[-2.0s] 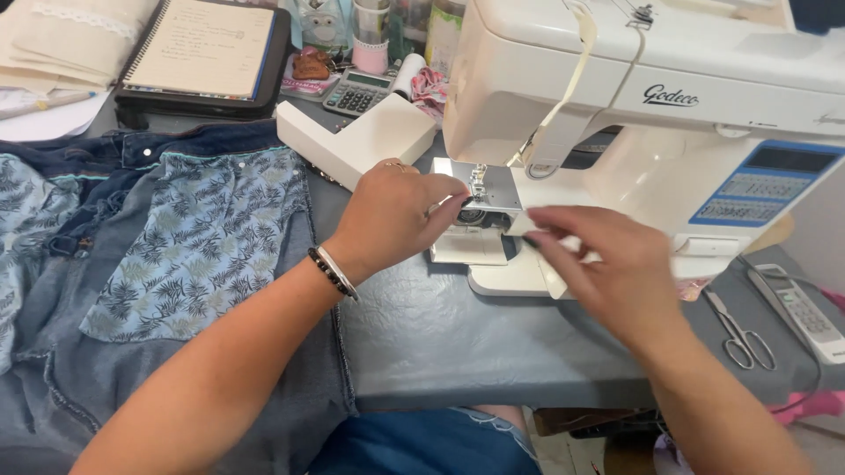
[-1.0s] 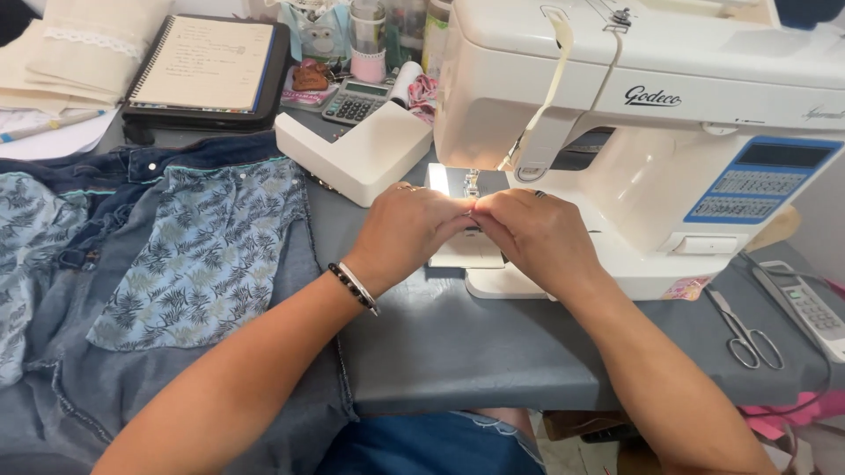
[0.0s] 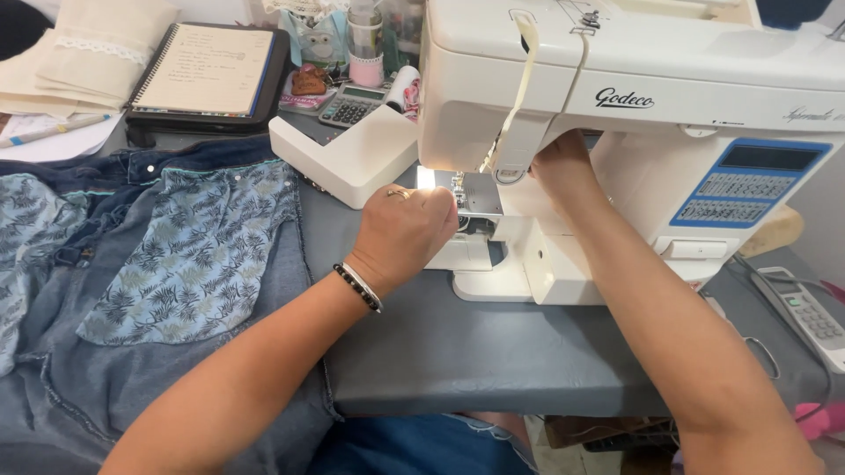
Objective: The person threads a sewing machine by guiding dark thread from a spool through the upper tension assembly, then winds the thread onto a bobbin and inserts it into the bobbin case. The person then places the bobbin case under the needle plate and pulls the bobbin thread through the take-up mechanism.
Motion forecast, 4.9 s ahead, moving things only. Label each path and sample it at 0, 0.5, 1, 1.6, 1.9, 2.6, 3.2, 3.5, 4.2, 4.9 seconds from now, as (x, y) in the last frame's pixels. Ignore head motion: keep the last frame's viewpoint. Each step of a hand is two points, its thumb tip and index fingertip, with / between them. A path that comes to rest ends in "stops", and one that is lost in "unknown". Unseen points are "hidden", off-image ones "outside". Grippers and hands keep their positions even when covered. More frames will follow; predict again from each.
right hand: (530, 141)/(515, 154) (503, 162)/(493, 166) (499, 161)/(488, 168) (498, 162)/(487, 171) (498, 161)/(488, 171) (497, 161)/(488, 166) (497, 160)/(487, 169) stops

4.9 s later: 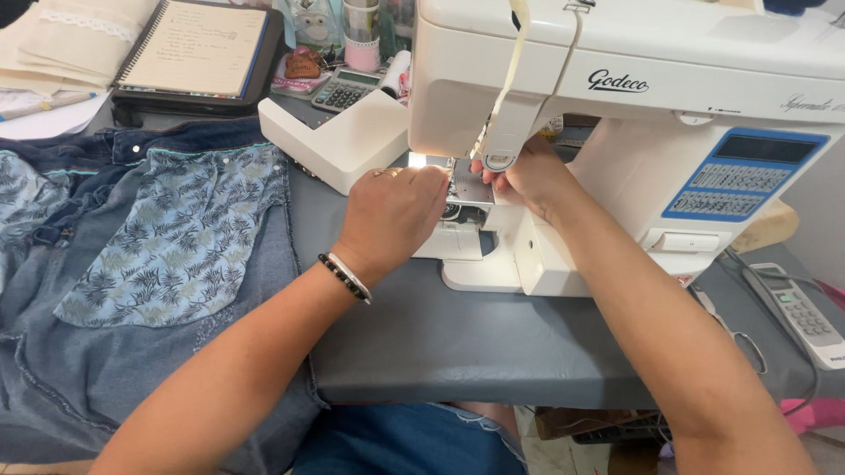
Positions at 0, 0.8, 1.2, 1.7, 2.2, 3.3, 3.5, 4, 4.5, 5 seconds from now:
right hand: (498, 149)/(482, 164) (464, 192)/(464, 192) (454, 190)/(457, 183) (473, 171)/(473, 171) (473, 179)/(478, 177) (463, 175)/(470, 172) stops

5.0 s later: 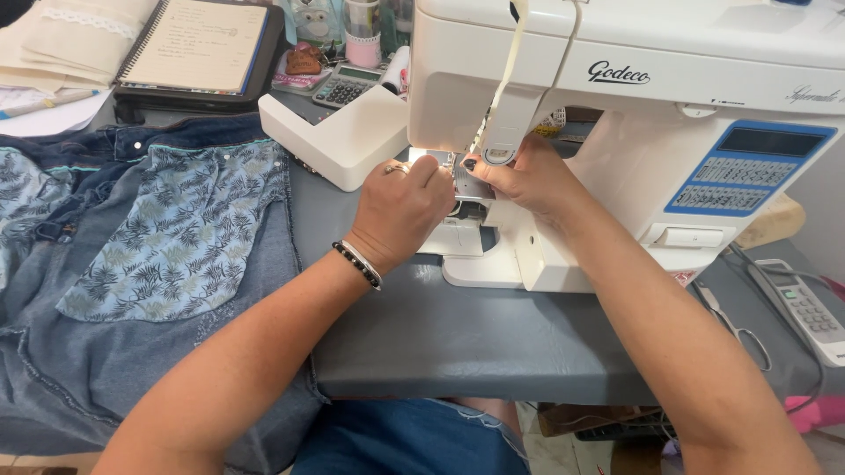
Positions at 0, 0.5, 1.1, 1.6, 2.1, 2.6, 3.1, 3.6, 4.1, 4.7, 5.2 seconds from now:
dark sewing thread: (449, 170) (448, 169) (446, 169) (454, 169) (452, 167) (452, 167) (450, 174) (482, 156) (530, 173) (542, 183) (484, 166)
left hand: (442, 183)/(429, 200) (438, 182)/(428, 198) (438, 176)/(425, 199) (447, 172)/(438, 176) (446, 172)/(444, 168) (445, 168)/(443, 165) (451, 199)/(448, 169) (428, 206)/(420, 166) (438, 216)/(419, 163) (432, 210)/(409, 188) (424, 206)/(423, 176)
right hand: (468, 167)/(473, 164) (465, 167)/(472, 165) (468, 171)/(472, 168) (493, 172)/(499, 177) (491, 168)/(490, 170) (489, 169)/(490, 170) (451, 176)/(464, 166) (519, 131)/(513, 131) (568, 182)/(581, 175) (611, 197)/(612, 185) (522, 139)/(513, 145)

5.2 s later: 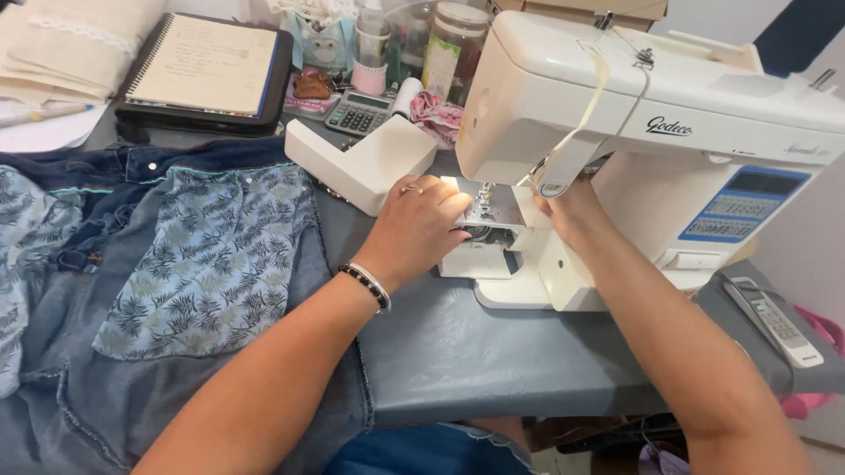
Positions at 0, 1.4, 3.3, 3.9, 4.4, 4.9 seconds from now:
dark sewing thread: (508, 197) (461, 186) (476, 219) (477, 209) (501, 199) (521, 189)
left hand: (458, 233)/(459, 206) (441, 179)/(428, 201) (456, 219)/(469, 221) (466, 200)/(473, 228) (495, 194)/(488, 227) (518, 182)/(509, 215)
right hand: (544, 173)/(536, 178) (493, 177)/(512, 162) unknown

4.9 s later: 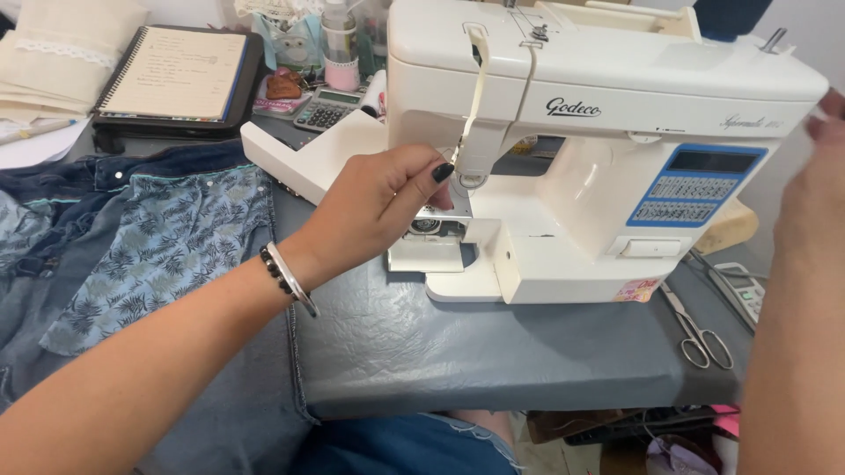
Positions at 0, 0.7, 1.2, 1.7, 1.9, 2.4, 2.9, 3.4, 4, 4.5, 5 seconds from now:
dark sewing thread: (448, 175) (487, 208) (435, 216) (440, 203) (444, 206) (440, 206) (443, 210) (449, 202) (443, 201) (424, 203) (440, 207)
left hand: (440, 169)/(441, 204) (453, 204)/(457, 225) (401, 202)/(409, 198) (421, 215)/(428, 198) (419, 217)/(432, 201) (415, 223)/(435, 208) (421, 215)/(421, 187) (432, 199)/(436, 200) (423, 204)/(420, 210) (409, 202)/(405, 212) (412, 203)/(413, 194)
right hand: (830, 120)/(822, 90) (487, 229)/(496, 239) (496, 234)/(468, 232) (462, 272)/(454, 254) (463, 214)/(464, 202) (450, 206)/(451, 198) (462, 215)/(467, 203) (461, 209)/(464, 201) (457, 207)/(456, 196) (443, 211)/(438, 193) (461, 203)/(479, 206)

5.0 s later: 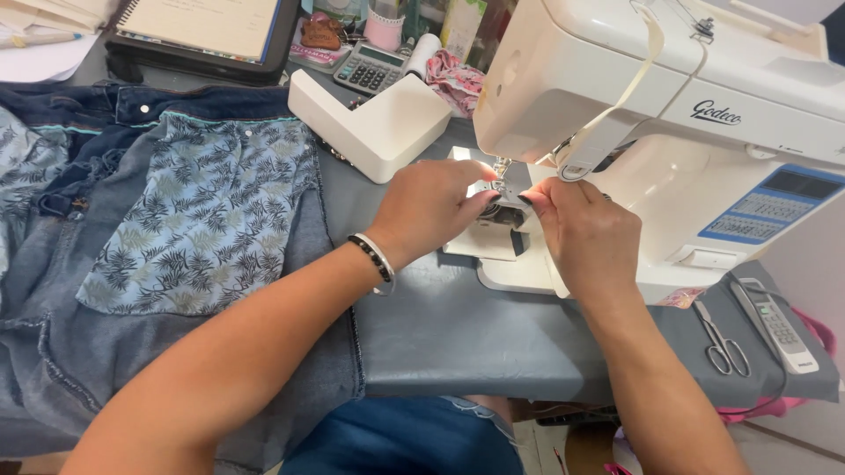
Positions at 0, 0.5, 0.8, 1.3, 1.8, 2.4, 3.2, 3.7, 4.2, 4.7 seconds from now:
white hinged bobbin cover: (481, 244) (481, 244) (481, 244) (481, 244) (481, 244) (481, 244) (481, 244) (481, 244) (491, 243) (486, 218)
dark sewing thread: (510, 195) (516, 206) (507, 209) (510, 205) (525, 201) (517, 202) (498, 222) (518, 183) hidden hidden
left hand: (485, 188)/(482, 178) (504, 202)/(499, 203) (497, 220)/(498, 217) (482, 204)/(482, 193) (503, 190)/(495, 197) (499, 202)/(492, 206) (502, 247)/(507, 204) (496, 244)/(496, 194) (456, 247)/(434, 250) (425, 115)/(413, 93)
right hand: (532, 194)/(550, 200) (528, 210)/(529, 191) (510, 216)/(504, 186) (536, 209)/(537, 208) (548, 209)/(541, 203) (546, 207)/(539, 207) (512, 225)/(509, 228) (547, 180)/(554, 184) (552, 159)/(563, 162) (570, 189)/(578, 185)

